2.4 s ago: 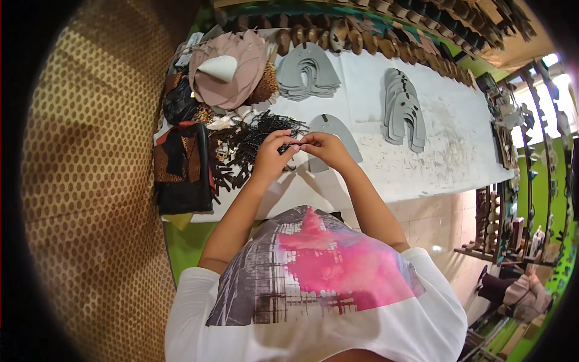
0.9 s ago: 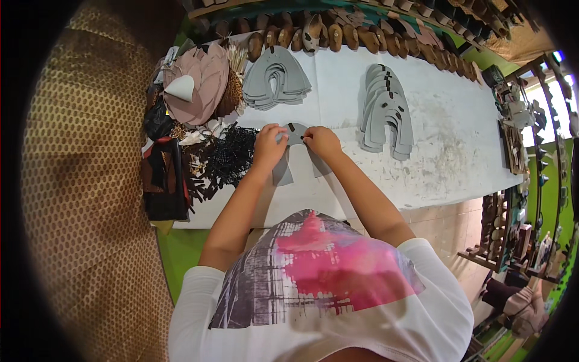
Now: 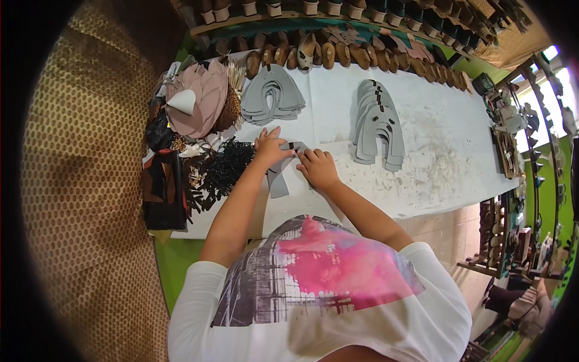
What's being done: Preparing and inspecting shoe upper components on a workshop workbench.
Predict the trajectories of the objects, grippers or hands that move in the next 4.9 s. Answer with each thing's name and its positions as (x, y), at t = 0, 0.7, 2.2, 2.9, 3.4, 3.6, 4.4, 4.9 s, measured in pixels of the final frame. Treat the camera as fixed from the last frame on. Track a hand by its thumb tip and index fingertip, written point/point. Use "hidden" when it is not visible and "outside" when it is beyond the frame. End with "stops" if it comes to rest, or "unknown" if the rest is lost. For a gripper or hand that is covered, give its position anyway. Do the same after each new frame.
left hand: (292, 156)/(285, 145) (293, 154)/(287, 147) (295, 153)/(295, 153) (292, 153)/(289, 153) (289, 150)/(287, 152) (288, 146)/(285, 149) (284, 148)/(282, 140) (289, 160)/(288, 147)

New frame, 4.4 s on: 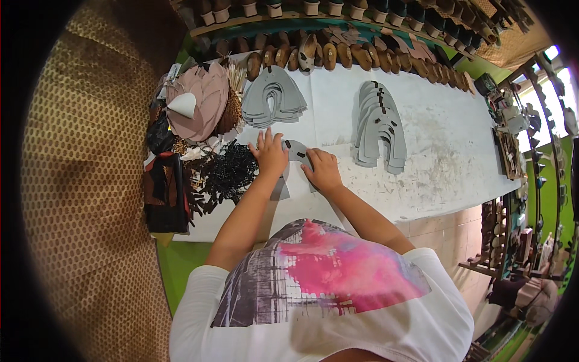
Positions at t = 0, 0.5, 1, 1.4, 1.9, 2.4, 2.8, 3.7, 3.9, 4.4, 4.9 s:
left hand: (286, 150)/(284, 142) (291, 162)/(290, 149) (292, 162)/(291, 147) (294, 162)/(289, 146) (297, 158)/(288, 140) (295, 175)/(279, 153) (296, 188)/(281, 165) (262, 171)/(256, 163) (261, 174)/(256, 176) (243, 187)/(242, 185) (210, 195)/(210, 192)
right hand: (304, 166)/(307, 153) (305, 168)/(305, 158) (305, 167)/(304, 158) (304, 167)/(303, 154) (303, 168)/(302, 155) (303, 177)/(306, 158) (304, 191)/(310, 168) unknown

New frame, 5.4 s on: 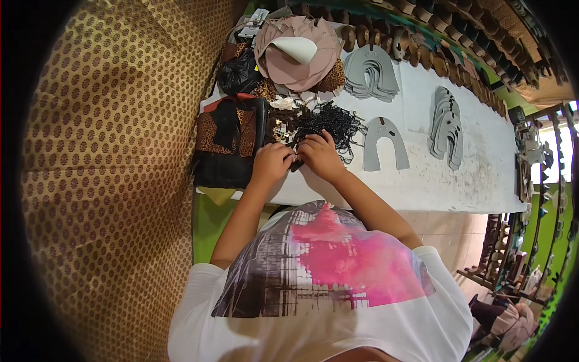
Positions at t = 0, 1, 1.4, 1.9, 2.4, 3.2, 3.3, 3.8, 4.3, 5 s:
grey U-shaped shoe upper: (384, 129) (384, 129) (384, 129) (380, 128) (373, 127) (370, 128) (368, 129) (366, 134) (365, 131) (369, 128)
small dark brown tab: (295, 156) (358, 156) (374, 143) (370, 134) (371, 133) hidden hidden hidden hidden hidden
left hand: (293, 157)/(291, 154) (353, 157)/(351, 156) (366, 146)/(363, 144) (364, 137)/(359, 137) (364, 135)/(361, 135) (365, 144)/(369, 135) (365, 146)/(367, 136) (373, 156)/(366, 139) unknown
right hand: (301, 156)/(301, 151) (360, 157)/(358, 155) (380, 150)/(379, 150) (384, 139)/(383, 136) (372, 130)/(375, 121) (367, 135)/(372, 131) (366, 132)/(371, 131) (367, 135)/(366, 135) (374, 130)/(373, 127) (365, 134)/(376, 135)

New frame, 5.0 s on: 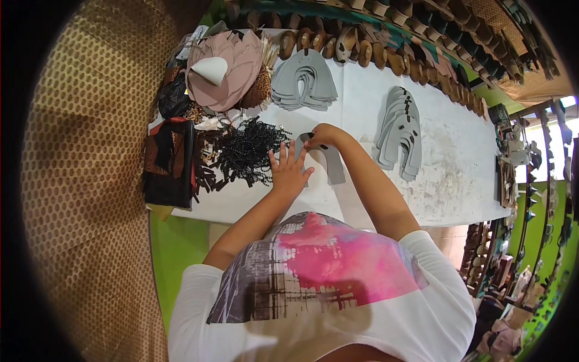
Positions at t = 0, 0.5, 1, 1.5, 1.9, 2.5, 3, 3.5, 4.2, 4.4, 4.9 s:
right hand: (301, 146)/(318, 146) (329, 142)/(330, 135) (330, 157)/(330, 145) (330, 157)/(330, 145) (329, 156)/(329, 145) (330, 157)/(330, 145) (330, 157)/(331, 145) (330, 157)/(331, 145) (324, 161)/(326, 149) stops

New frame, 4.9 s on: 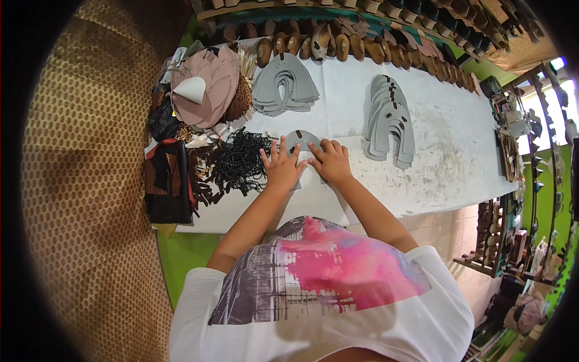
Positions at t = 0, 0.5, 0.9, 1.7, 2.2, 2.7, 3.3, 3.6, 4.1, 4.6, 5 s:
grey U-shaped shoe upper: (302, 142) (301, 143) (310, 141) (393, 119) stops
small dark brown tab: (311, 145) (311, 145) (318, 146) (373, 132) (403, 125) stops
small dark brown tab: hidden (292, 149) (299, 147) hidden hidden (389, 122) stops
left hand: (304, 164)/(297, 145) (287, 162)/(279, 151) (291, 154)/(287, 152) (379, 142)/(383, 118) (324, 125)/(318, 109) (261, 104)/(261, 101) (261, 99)/(260, 97) (261, 99)/(260, 98) (264, 99)/(263, 98) stops
right hand: (311, 161)/(312, 145) (323, 153)/(325, 144) (327, 152)/(326, 148) (391, 137)/(402, 123) (371, 132)/(377, 116) (303, 101)/(299, 97) (313, 98)/(310, 98) (315, 97)/(306, 93) (311, 96)/(308, 95) (313, 98)/(310, 96) (313, 90)/(313, 87)

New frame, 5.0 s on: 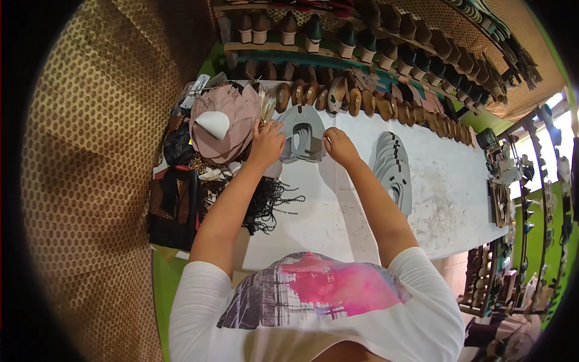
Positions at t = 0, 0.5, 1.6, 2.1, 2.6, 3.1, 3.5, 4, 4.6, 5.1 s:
grey U-shaped shoe upper: (301, 117) (316, 204) stops
small dark brown tab: hidden hidden hidden hidden (230, 215) (253, 216) (287, 226) (311, 221) (313, 207) (319, 207)
left hand: (282, 143)/(281, 142) (297, 239)/(295, 233) (254, 229)/(253, 224) (210, 224)/(209, 217) (215, 215)/(213, 208) (251, 215)/(250, 213) (283, 224)/(282, 221) (307, 221)/(306, 218) (307, 196)/(307, 187) (311, 204)/(305, 195)
right hand: (327, 142)/(326, 139) (336, 235)/(335, 227) (261, 221)/(258, 215) (223, 220)/(222, 218) (233, 215)/(235, 213) (254, 220)/(255, 219) (287, 229)/(288, 229) (312, 223)/(312, 223) (313, 211)/(316, 209) (323, 210)/(325, 208)

